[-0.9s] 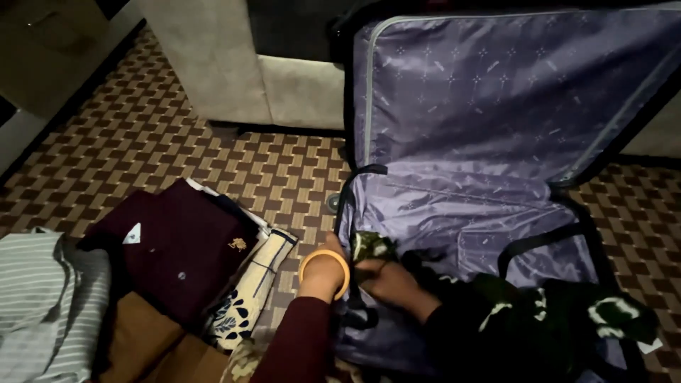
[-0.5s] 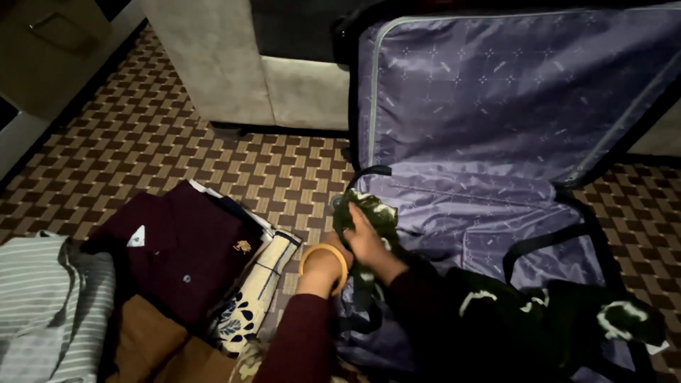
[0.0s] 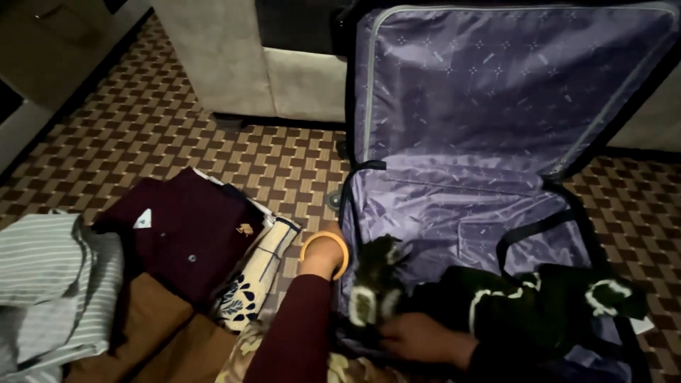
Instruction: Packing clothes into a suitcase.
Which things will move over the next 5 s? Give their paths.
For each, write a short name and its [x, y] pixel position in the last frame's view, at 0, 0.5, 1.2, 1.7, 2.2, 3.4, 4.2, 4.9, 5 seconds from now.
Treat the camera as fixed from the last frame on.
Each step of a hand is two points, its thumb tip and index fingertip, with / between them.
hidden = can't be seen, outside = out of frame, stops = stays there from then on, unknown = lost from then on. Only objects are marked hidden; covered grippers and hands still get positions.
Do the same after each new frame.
dark green cloth with white patterns: [495, 306] [512, 304] [529, 310] [542, 325] [506, 316] [509, 300] [398, 279] [529, 242] [521, 236]
right hand: [383, 347]/[387, 340] [462, 351]/[458, 337] [461, 294]/[460, 267] [451, 336]/[482, 306] [462, 286]/[457, 261] [567, 255]/[554, 245] [397, 324]/[401, 297] [490, 255]/[540, 225] [477, 247]/[522, 224]

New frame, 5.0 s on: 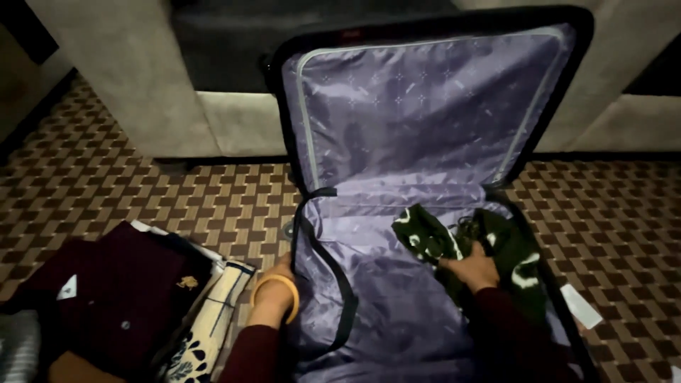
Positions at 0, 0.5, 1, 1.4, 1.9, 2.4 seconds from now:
dark green cloth with white patterns: [473, 247] [362, 237] [453, 228] [433, 230] [360, 262] [385, 307]
right hand: [435, 262]/[474, 235] [334, 281]/[321, 258] [442, 240]/[464, 229] [390, 232]/[399, 223] [309, 295]/[313, 280] [389, 358]/[392, 362]

